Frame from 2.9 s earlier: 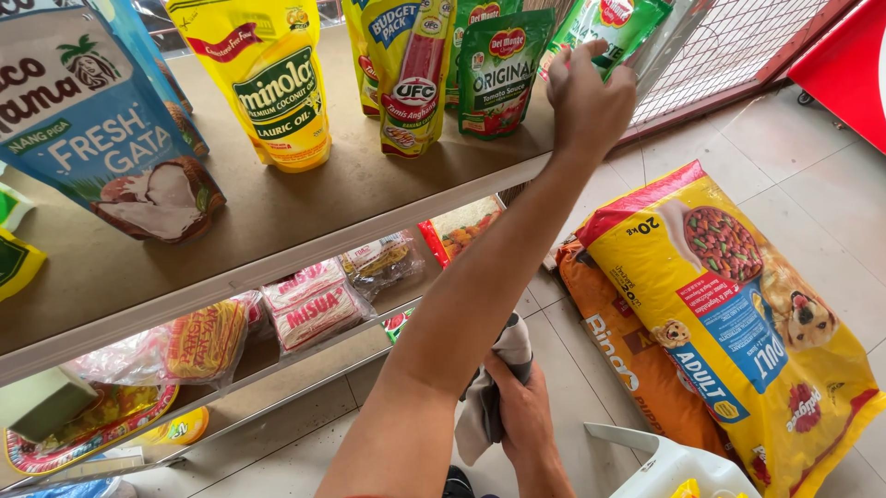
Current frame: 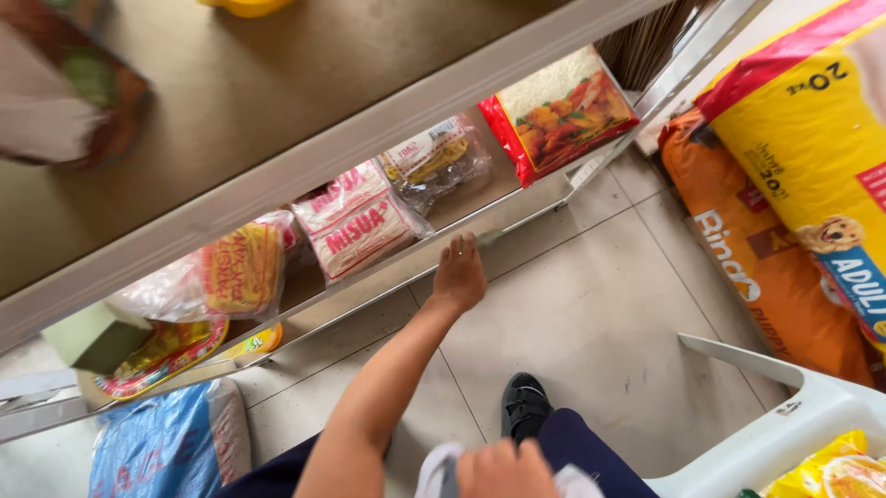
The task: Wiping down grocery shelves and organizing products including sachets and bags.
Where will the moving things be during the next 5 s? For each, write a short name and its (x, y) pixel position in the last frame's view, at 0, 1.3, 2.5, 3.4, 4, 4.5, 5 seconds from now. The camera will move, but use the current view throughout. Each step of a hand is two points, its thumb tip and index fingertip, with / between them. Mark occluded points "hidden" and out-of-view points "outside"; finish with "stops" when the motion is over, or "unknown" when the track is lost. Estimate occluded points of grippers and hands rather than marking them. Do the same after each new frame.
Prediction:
grey and white cleaning cloth: (450, 473) (436, 417) (440, 344) (363, 390) (370, 369) (347, 403) (328, 439)
green tomato paste sachet: (486, 239) (370, 361) (404, 348) (401, 279) (363, 379) (421, 283) (404, 315)
left hand: (479, 272)/(468, 241) (424, 385)/(370, 286) (313, 292)/(443, 298) (278, 296)/(417, 297) (285, 295)/(425, 284) (281, 287)/(408, 285) (264, 292)/(389, 294)
right hand: (487, 464)/(493, 454) (437, 340)/(414, 311) (419, 365)/(446, 295) (364, 441)/(346, 357) (364, 402)/(373, 315) (350, 425)/(352, 334) (330, 470)/(318, 386)

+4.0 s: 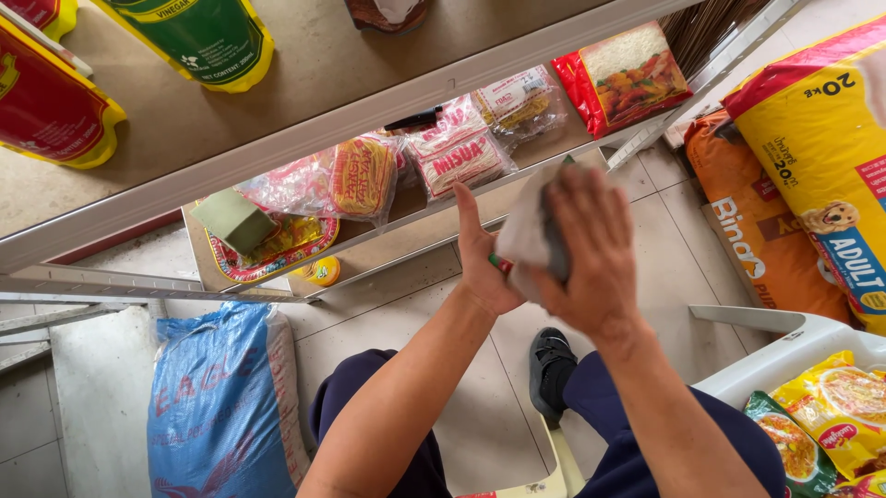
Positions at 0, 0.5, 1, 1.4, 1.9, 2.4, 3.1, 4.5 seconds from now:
grey and white cleaning cloth: (540, 228) (520, 252) (502, 279) (505, 279) (512, 258) (530, 238) (522, 246) (523, 247)
green tomato paste sachet: (504, 259) (566, 183) (554, 203) (549, 200) (567, 188) (555, 167) (539, 180) (542, 177)
left hand: (448, 192)/(560, 190) (444, 186)/(553, 185) (436, 186)/(550, 183) (431, 184)/(544, 175) (443, 186)/(555, 185) (432, 179)/(561, 178) (434, 182)/(557, 176) (432, 183)/(553, 181)
right hand: (527, 257)/(554, 185) (516, 272)/(536, 199) (497, 304)/(501, 238) (499, 312)/(494, 245) (501, 289)/(513, 217) (515, 280)/(526, 212) (533, 267)/(540, 204) (537, 286)/(524, 223)

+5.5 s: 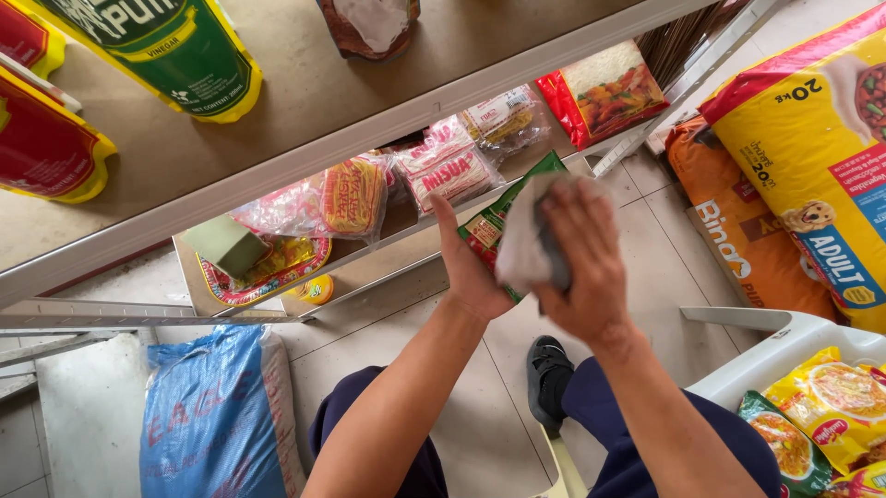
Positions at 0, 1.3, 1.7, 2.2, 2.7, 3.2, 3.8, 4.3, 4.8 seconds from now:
grey and white cleaning cloth: (537, 235) (489, 276) (486, 284) (489, 294) (534, 264) (510, 283) (553, 230) (530, 243) (496, 276)
green tomato paste sachet: (501, 221) (543, 201) (524, 206) (514, 204) (504, 209) (509, 202) (504, 250) (489, 245) (561, 210)
left hand: (426, 200)/(531, 186) (458, 190)/(529, 172) (451, 200)/(517, 200) (414, 195)/(499, 179) (399, 199)/(480, 165) (402, 199)/(493, 168) (431, 200)/(547, 197) (469, 198)/(552, 199) (459, 191)/(545, 186)
right hand: (535, 266)/(549, 202) (511, 300)/(511, 231) (504, 306)/(497, 244) (503, 323)/(483, 264) (527, 292)/(527, 237) (529, 290)/(525, 237) (543, 260)/(553, 200) (530, 265)/(547, 201) (518, 289)/(516, 227)

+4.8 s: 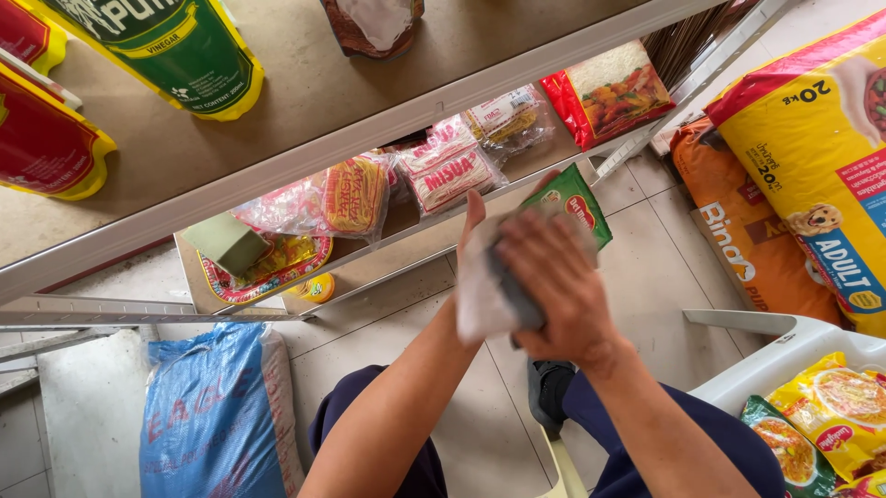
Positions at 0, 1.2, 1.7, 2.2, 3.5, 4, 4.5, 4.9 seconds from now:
grey and white cleaning cloth: (501, 277) (543, 231) (499, 270) (547, 254) (506, 259) (486, 270) (484, 273) (492, 261)
green tomato paste sachet: (568, 210) (503, 232) (555, 202) (534, 219) (519, 200) (553, 206) (526, 195) (540, 190)
left hand: (464, 190)/(551, 186) (441, 198)/(540, 193) (445, 202)/(537, 201) (483, 211)/(547, 180) (454, 195)/(542, 188) (459, 198)/(546, 210) (432, 197)/(528, 209) (430, 199)/(526, 202)
right hand: (523, 289)/(522, 227) (533, 258)/(558, 199) (522, 281)/(522, 219) (534, 274)/(562, 218) (510, 288)/(541, 216) (500, 290)/(517, 227) (497, 303)/(502, 233) (503, 285)/(519, 219)

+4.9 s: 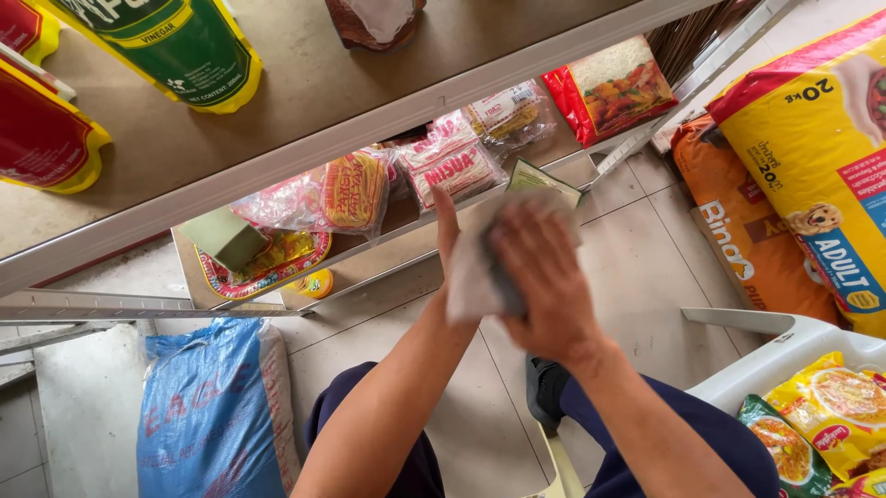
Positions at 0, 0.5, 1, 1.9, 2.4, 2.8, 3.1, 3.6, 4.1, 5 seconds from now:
grey and white cleaning cloth: (491, 259) (485, 262) (490, 264) (535, 237) (636, 200) (503, 242) (598, 248) (647, 211) (497, 258) (587, 235)
green tomato paste sachet: (540, 188) (544, 192) (556, 202) (517, 296) (555, 267) (563, 219) (585, 230) (553, 244) (514, 197) (519, 227)
left hand: (430, 196)/(526, 200) (426, 199)/(531, 197) (437, 199)/(540, 196) (455, 203)/(553, 202) (521, 232)/(571, 233) (554, 246)/(539, 188) (587, 267)/(587, 213) (550, 240)/(542, 216) (486, 200)/(537, 205) (495, 199)/(508, 187)
right hand: (503, 283)/(519, 216) (499, 279)/(513, 217) (491, 293)/(507, 226) (519, 275)/(542, 211) (618, 198)/(653, 183) (561, 240)/(536, 207) (629, 227)/(586, 198) (681, 205)/(644, 175) (493, 299)/(511, 232) (579, 223)/(569, 221)

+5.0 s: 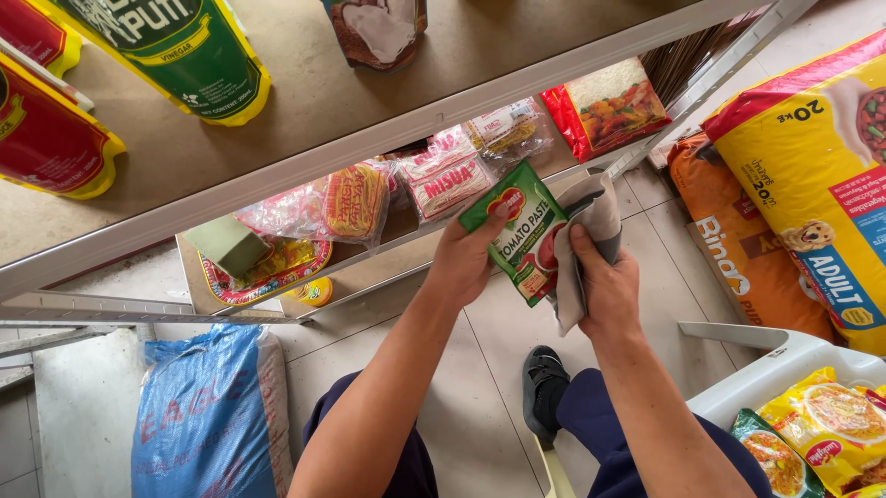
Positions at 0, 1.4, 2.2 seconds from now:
grey and white cleaning cloth: (587, 242) (684, 253) (722, 232)
green tomato paste sachet: (521, 232) (623, 213) outside
left hand: (497, 205)/(510, 193) (616, 211)/(635, 164) outside
right hand: (580, 230)/(570, 227) (730, 233)/(696, 212) (759, 219)/(738, 205)

